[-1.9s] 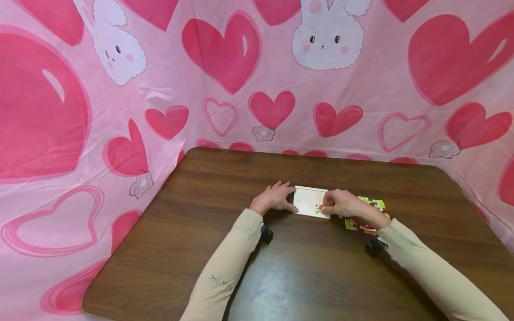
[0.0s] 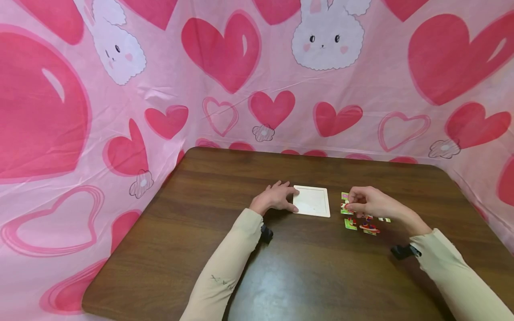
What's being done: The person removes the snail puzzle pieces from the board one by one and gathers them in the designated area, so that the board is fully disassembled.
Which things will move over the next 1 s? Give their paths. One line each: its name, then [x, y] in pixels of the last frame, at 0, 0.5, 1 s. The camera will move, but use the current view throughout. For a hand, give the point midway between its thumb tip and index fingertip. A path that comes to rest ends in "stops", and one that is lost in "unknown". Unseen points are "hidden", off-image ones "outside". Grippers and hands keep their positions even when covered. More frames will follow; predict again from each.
green and red jigsaw piece: [346, 209] [364, 214] hidden
right hand: [351, 210] [370, 215] unknown

